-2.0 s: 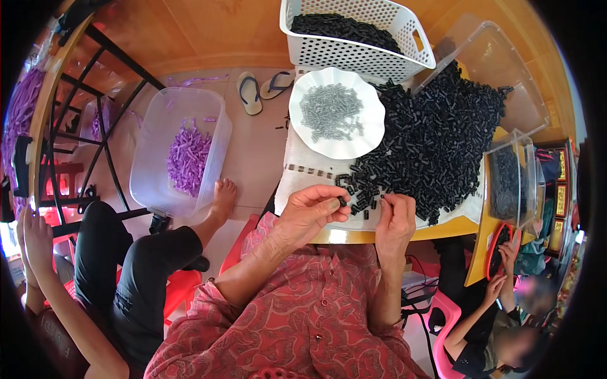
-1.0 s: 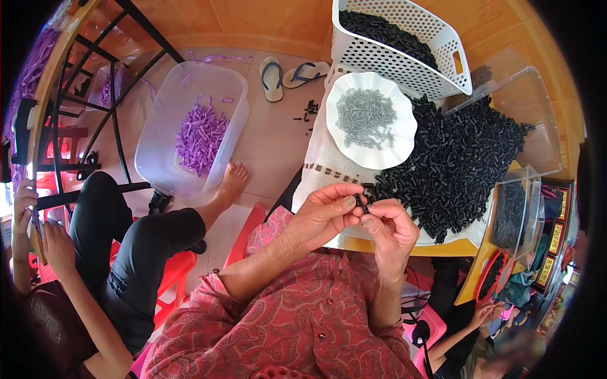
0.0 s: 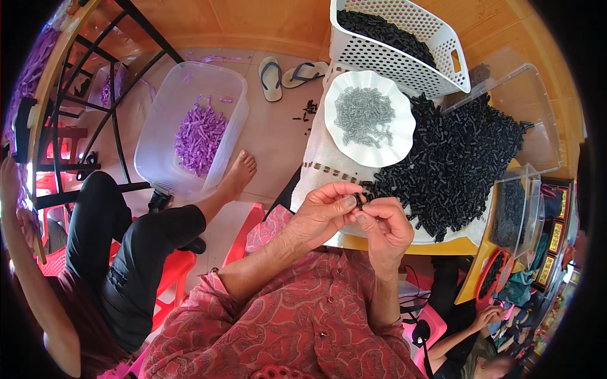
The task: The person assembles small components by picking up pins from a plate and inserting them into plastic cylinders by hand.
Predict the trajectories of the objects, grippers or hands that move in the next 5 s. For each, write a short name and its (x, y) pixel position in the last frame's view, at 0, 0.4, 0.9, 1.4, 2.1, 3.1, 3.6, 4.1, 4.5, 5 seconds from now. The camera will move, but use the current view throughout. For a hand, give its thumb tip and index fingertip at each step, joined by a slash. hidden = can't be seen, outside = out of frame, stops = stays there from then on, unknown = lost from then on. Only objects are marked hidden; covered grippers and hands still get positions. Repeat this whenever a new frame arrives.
black plastic cylinder housing: (358, 200) (357, 200) (356, 201) (356, 204) (364, 205) (365, 208) (355, 206) (363, 161) hidden hidden
left hand: (348, 200)/(358, 188) (348, 202)/(357, 190) (348, 200)/(356, 189) (350, 200)/(360, 180) (357, 219)/(370, 190) (360, 223)/(372, 193) (350, 202)/(361, 192) (359, 158)/(366, 148) (395, 49)/(395, 47) (386, 142)/(393, 138)
right hand: (360, 214)/(366, 209) (358, 215)/(366, 211) (357, 211)/(367, 208) (351, 214)/(364, 193) (360, 212)/(372, 198) (362, 216)/(376, 203) (364, 219)/(375, 207) (383, 216)/(388, 215) (380, 219)/(384, 218) (363, 223)/(368, 222)

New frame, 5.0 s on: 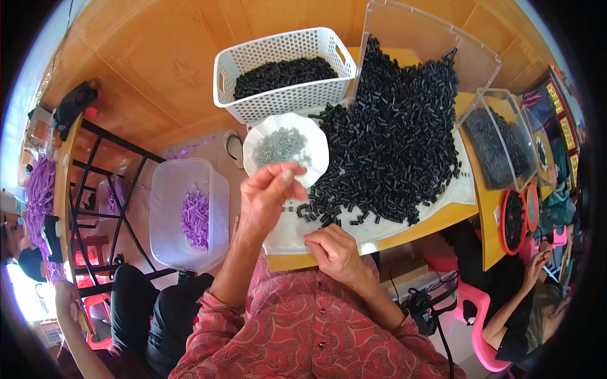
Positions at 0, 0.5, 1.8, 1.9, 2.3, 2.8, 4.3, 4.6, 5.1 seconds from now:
black plastic cylinder housing: hidden hidden (360, 217) (360, 217) (349, 213) (306, 231) (306, 231) (303, 230) (300, 232)
left hand: (284, 172)/(293, 165) (287, 233)/(301, 224) (287, 234)/(301, 225) (285, 234)/(302, 225) (289, 235)/(304, 226) (300, 233)/(311, 224) (303, 238)/(303, 223) (301, 235)/(305, 222) (299, 234)/(304, 222)
right hand: (313, 242)/(313, 239) (344, 240)/(346, 237) (360, 221)/(367, 214) (357, 221)/(364, 214) (349, 221)/(353, 214) (310, 236)/(308, 226) (312, 235)/(313, 231) (309, 236)/(310, 230) (306, 235)/(306, 230)

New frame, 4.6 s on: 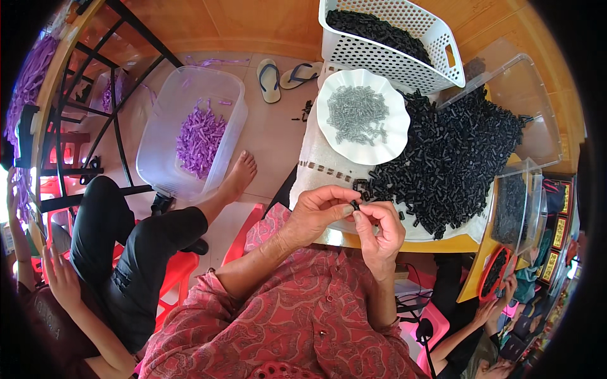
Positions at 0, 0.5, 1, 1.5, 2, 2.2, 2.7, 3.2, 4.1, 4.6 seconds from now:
black plastic cylinder housing: (355, 205) (352, 207) (353, 208) (353, 206) (353, 206) (352, 204) (351, 201) (344, 192) stops
small metal spring pin: hidden hidden hidden hidden hidden (378, 143) (384, 136) (370, 182) (358, 195) (354, 198)
left hand: (349, 210)/(356, 197) (348, 207)/(357, 197) (348, 207)/(358, 200) (348, 206)/(357, 199) (348, 206)/(357, 199) (346, 205)/(356, 197) (346, 206)/(355, 191) (335, 195)/(346, 182) stops
right hand: (358, 214)/(363, 209) (357, 212)/(363, 208) (390, 163)/(386, 155) (391, 149)/(383, 136) (389, 147)/(384, 141) (389, 147)/(384, 140) (388, 142)/(390, 137) (377, 184)/(375, 179) (365, 198)/(364, 193) (363, 201)/(362, 195)

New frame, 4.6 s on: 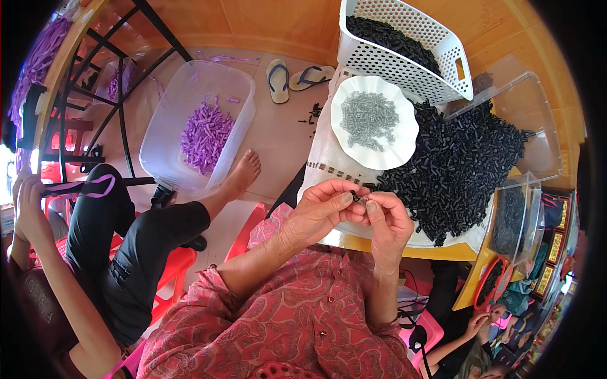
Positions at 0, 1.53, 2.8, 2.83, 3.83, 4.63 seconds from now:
right hand: (371, 204)/(371, 199) (365, 205)/(366, 199) (363, 224)/(366, 220) (364, 227)/(366, 223) (413, 216)/(418, 212) (414, 217)/(417, 213)

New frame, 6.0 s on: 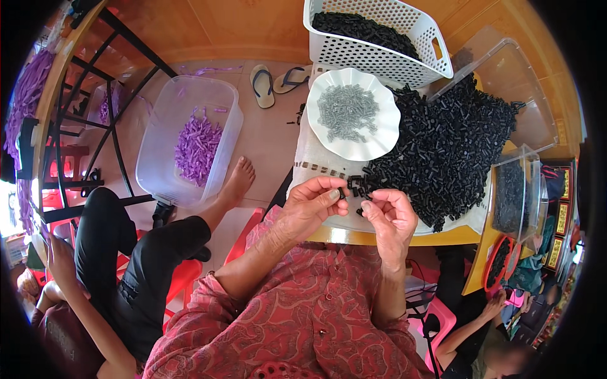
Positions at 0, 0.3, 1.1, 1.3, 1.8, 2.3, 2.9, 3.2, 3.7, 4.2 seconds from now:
small black plastic plunger: (368, 198) (358, 198) (348, 200) (348, 200) (347, 200) (345, 199) (344, 201) (343, 198) stops
right hand: (366, 204)/(374, 196) (357, 206)/(365, 194) (353, 207)/(355, 201) (354, 207)/(355, 202) (352, 207)/(354, 202) (350, 205)/(352, 201) (351, 205)/(352, 202) (349, 203)/(352, 199) stops

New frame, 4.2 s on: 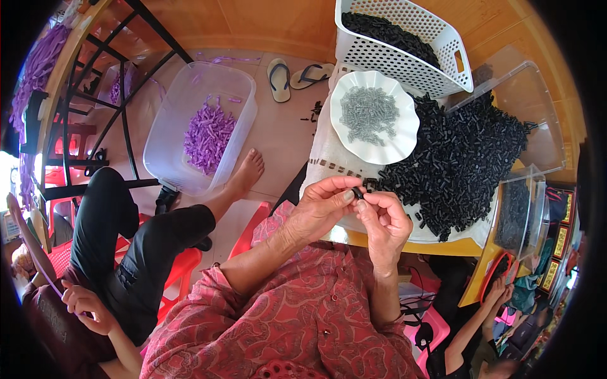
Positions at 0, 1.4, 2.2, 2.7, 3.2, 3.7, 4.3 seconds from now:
black plastic cylinder housing: (358, 192) (358, 194) (354, 193) (356, 194) (355, 195) (356, 198) (357, 205)
small black plastic plunger: (360, 197) (361, 199) (356, 199) (357, 199) (356, 199) (357, 203) (356, 211)
right hand: (363, 205)/(367, 199) (363, 207)/(367, 202) (358, 209)/(362, 203) (359, 207)/(363, 203) (357, 206)/(361, 201) (356, 207)/(366, 204) (350, 213)/(364, 194)

